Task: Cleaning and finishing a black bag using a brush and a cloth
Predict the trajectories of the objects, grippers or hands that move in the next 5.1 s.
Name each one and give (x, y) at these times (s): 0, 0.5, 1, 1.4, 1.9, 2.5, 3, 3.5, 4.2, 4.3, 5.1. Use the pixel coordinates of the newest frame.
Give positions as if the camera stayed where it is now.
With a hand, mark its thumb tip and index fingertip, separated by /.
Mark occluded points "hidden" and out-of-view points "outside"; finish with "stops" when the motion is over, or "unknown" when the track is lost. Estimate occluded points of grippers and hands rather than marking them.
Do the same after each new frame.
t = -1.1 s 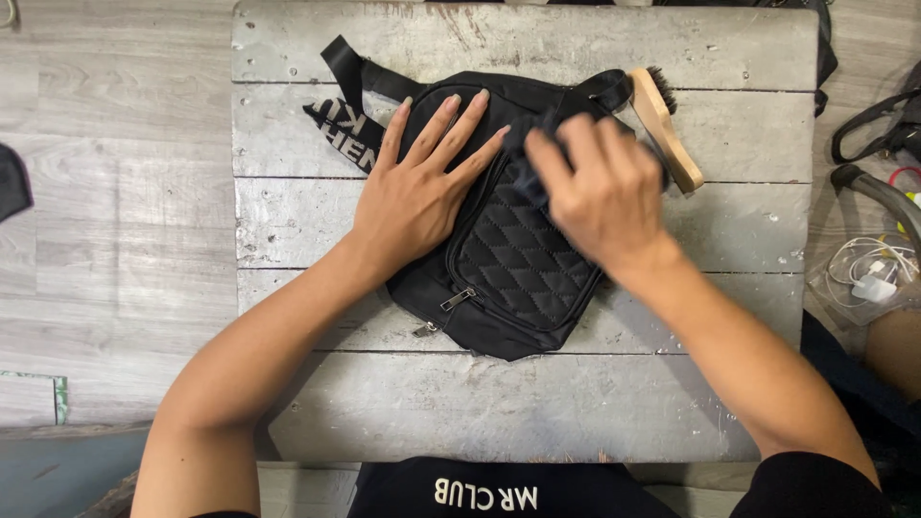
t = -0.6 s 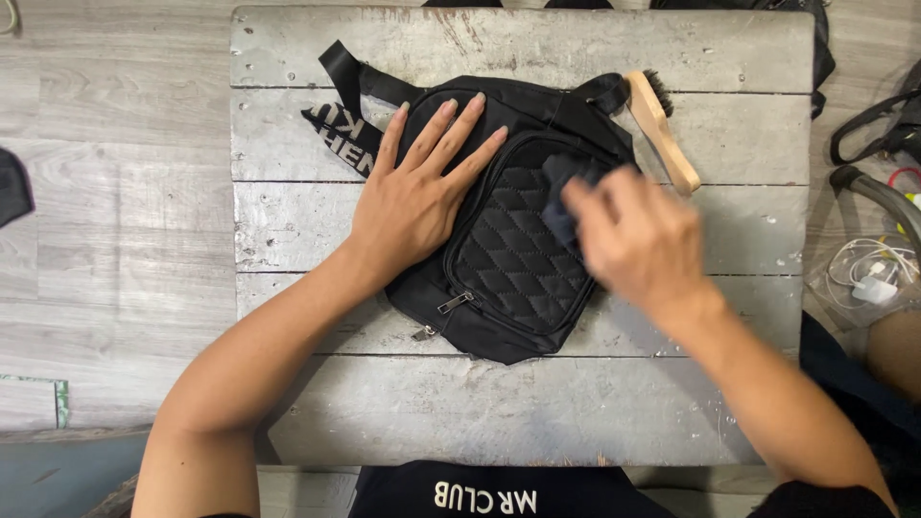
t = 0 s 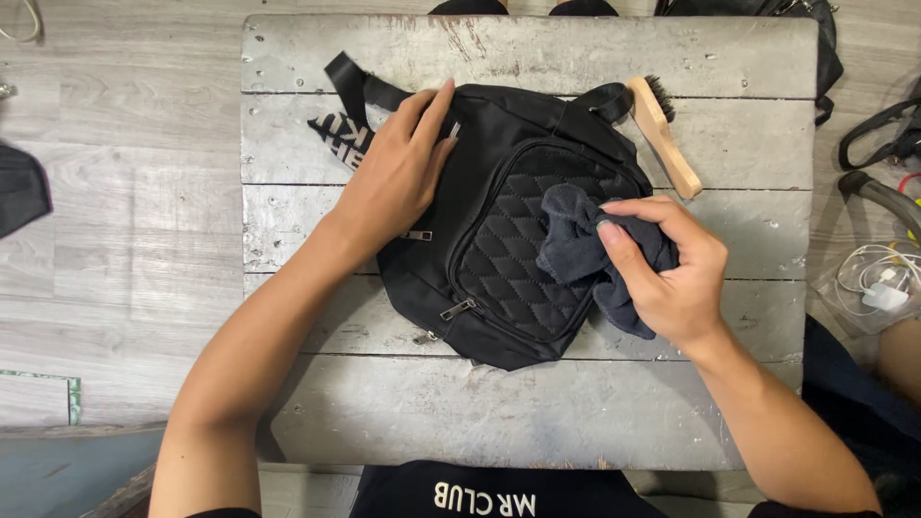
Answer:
black quilted backpack: (509, 224) (516, 258) (527, 260) (533, 259) (530, 257) (524, 236) (481, 205) (500, 185) (512, 165) (510, 158) (507, 204)
dark blue-gray cloth: (602, 252) (491, 276) (464, 266) (505, 206) (484, 249) (495, 311) (586, 248) (586, 235) (565, 250) (549, 255) (641, 261)
left hand: (453, 141)/(449, 82) (440, 159)/(411, 167) (432, 155)/(424, 162) (441, 167)/(427, 170) (440, 170)/(427, 169) (428, 160)/(411, 162) (408, 161)/(355, 138) (440, 158)/(374, 157) (439, 181)/(381, 183) (438, 181)/(381, 193) (506, 237)/(503, 129)
right hand: (606, 224)/(608, 211) (497, 287)/(482, 264) (427, 271)/(430, 273) (460, 216)/(460, 216) (436, 267)/(430, 259) (475, 339)/(469, 340) (598, 249)/(600, 244) (587, 266)/(577, 263) (592, 246)/(584, 247) (563, 264)/(553, 271) (680, 246)/(681, 229)

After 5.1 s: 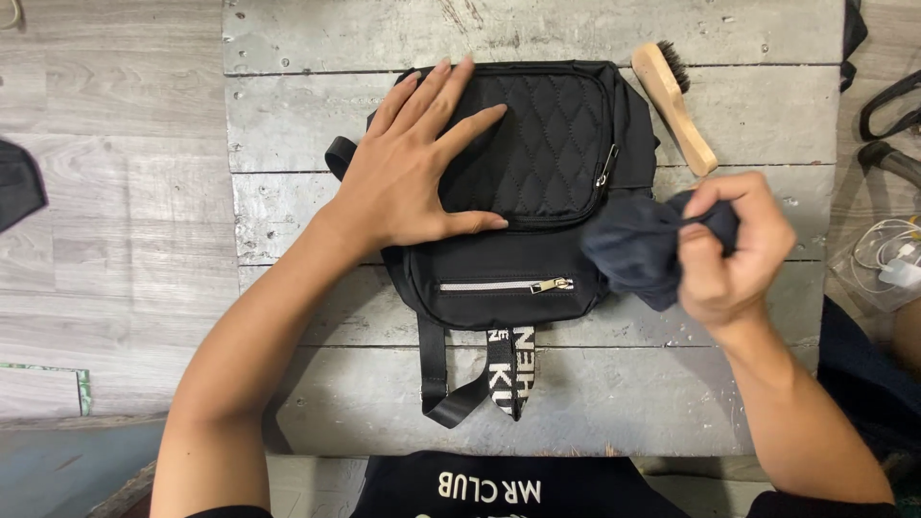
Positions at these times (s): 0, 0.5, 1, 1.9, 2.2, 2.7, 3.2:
black quilted backpack: (507, 190) (509, 182) (478, 164) (475, 172) (473, 170) (475, 180) (480, 174)
dark blue-gray cloth: (651, 248) (650, 236) (669, 256) (483, 261) (513, 292) (571, 208) (548, 210)
left hand: (507, 225)/(501, 108) (512, 211)/(466, 80) (470, 186)/(365, 120) (471, 173)/(472, 104) (472, 178)/(472, 101) (480, 188)/(480, 112) (484, 187)/(484, 106)
right hand: (693, 231)/(694, 213) (673, 276)/(691, 171) (662, 215)/(708, 173) (504, 284)/(454, 276) (538, 312)/(493, 310) (573, 192)/(545, 174) (557, 216)/(517, 205)

